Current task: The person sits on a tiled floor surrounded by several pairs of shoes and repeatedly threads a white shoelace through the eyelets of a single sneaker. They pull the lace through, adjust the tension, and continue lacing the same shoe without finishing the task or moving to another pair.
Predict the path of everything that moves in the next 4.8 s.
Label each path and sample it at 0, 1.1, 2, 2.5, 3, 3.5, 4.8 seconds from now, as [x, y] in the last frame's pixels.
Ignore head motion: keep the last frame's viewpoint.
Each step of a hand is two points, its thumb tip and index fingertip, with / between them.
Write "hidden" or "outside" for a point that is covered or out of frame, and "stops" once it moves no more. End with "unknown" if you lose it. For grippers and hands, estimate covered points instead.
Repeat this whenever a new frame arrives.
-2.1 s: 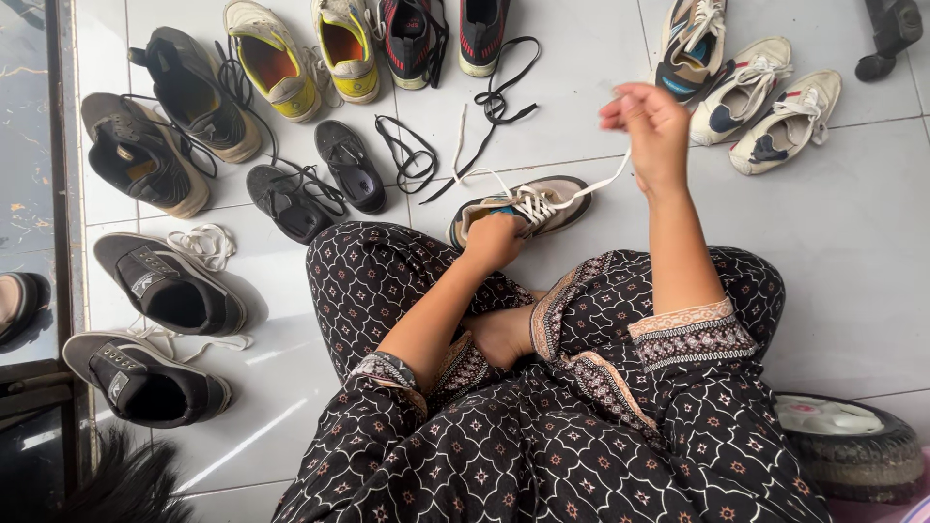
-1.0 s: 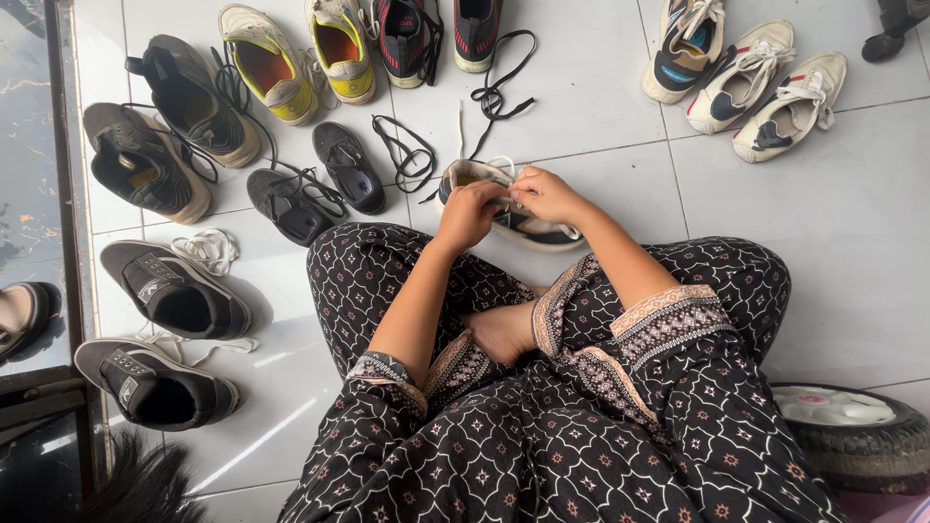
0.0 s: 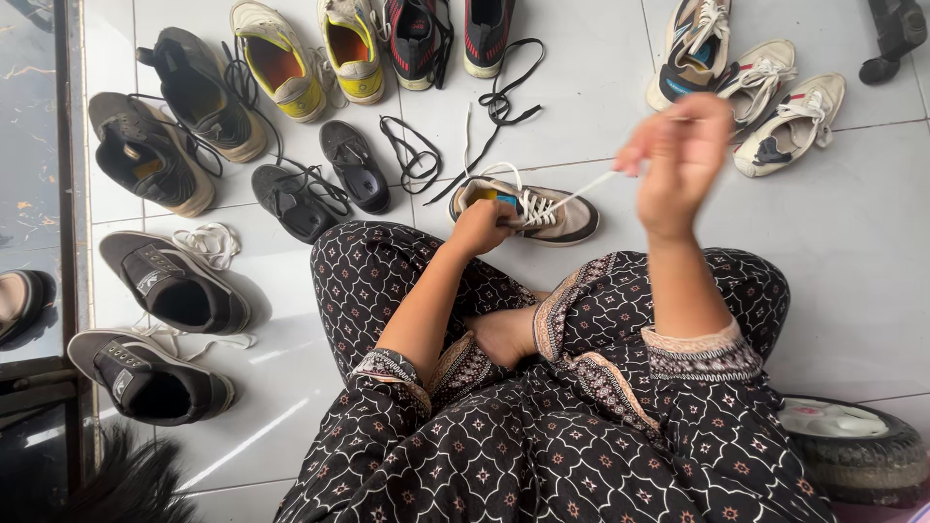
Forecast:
white shoelace: [541, 206] [516, 179] [513, 175] [531, 204] [539, 209] [537, 204] [540, 192]
left hand: [511, 232]/[514, 223] [508, 182]/[511, 182] [512, 185]/[512, 181] [508, 182]/[507, 182] [524, 190]/[510, 196] [515, 177]/[509, 181] [539, 198]/[539, 209]
right hand: [666, 120]/[671, 121] [524, 191]/[530, 195] [513, 189]/[527, 189] [521, 177]/[523, 180] [526, 13]/[526, 26] [515, 170]/[510, 159] [566, 133]/[564, 128]

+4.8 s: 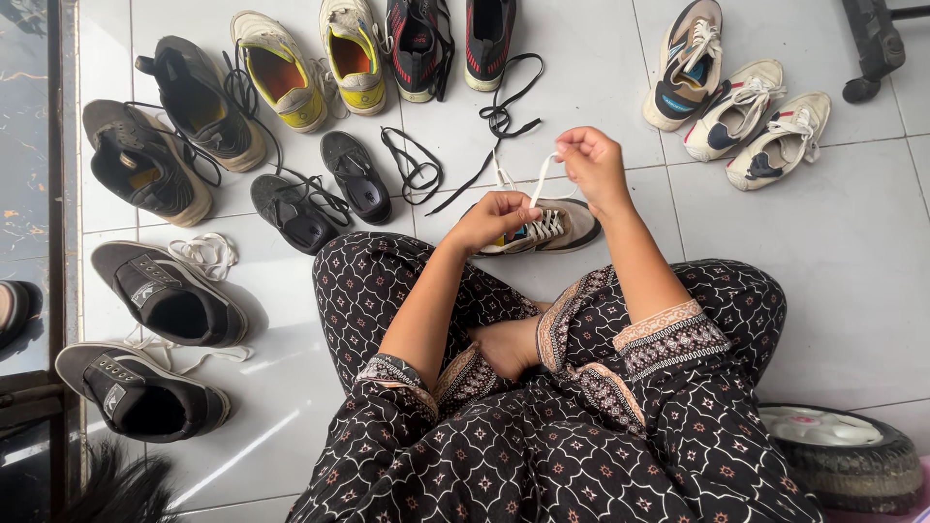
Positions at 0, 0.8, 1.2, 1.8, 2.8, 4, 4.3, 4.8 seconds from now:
white shoelace: [536, 206] [533, 221] [536, 223] [528, 233] [530, 234] [524, 201] [544, 204] [559, 219]
left hand: [535, 212]/[535, 223] [517, 252]/[517, 239] [506, 242]/[511, 234] [507, 247]/[510, 235] [503, 240]/[509, 231] [512, 221]/[506, 212] [524, 228]/[518, 224] [519, 203]/[509, 217]
right hand: [562, 148]/[560, 143] [538, 214]/[539, 208] [535, 219]/[521, 206] [525, 230]/[519, 232] [522, 224]/[512, 217] [555, 184]/[555, 187] [645, 157]/[650, 155] [637, 161]/[647, 162]

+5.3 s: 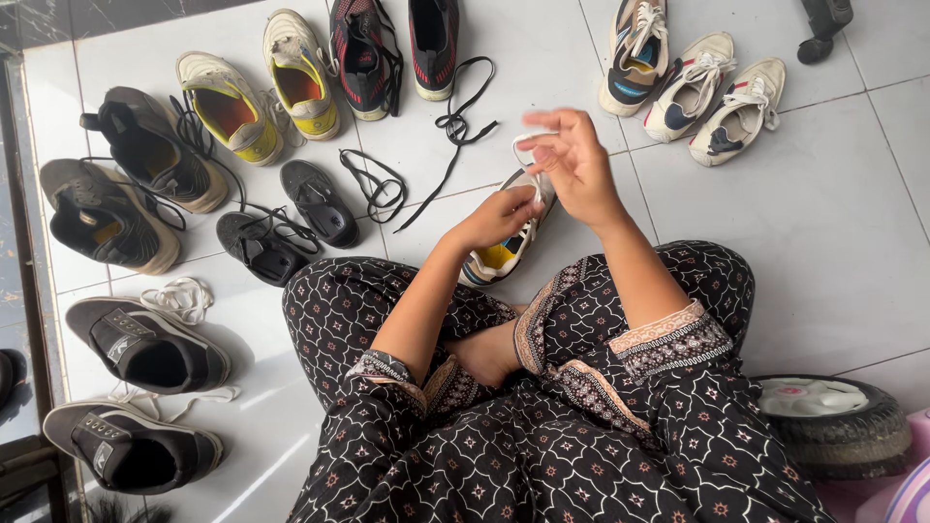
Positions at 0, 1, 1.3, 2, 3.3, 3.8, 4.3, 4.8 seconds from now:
beige and black sneaker with teal and yellow lining: [509, 232] [509, 232] [509, 232] [509, 232] [509, 232] [509, 232] [509, 232] [510, 210]
white shoelace: [532, 186] [526, 202] [521, 202] [517, 210] [522, 205] [516, 205] stops
left hand: [540, 207]/[537, 212] [516, 192]/[525, 180] [518, 188]/[513, 183] [500, 228]/[497, 207] [520, 197]/[521, 212] [516, 207]/[511, 200] [505, 206]/[504, 200] [482, 236]/[461, 221]
right hand: [540, 151]/[548, 122] [541, 190]/[532, 187] [533, 191]/[528, 190] [531, 229]/[535, 222] [527, 199]/[529, 195] [524, 202]/[519, 196] [519, 197]/[515, 195] [490, 248]/[510, 246]

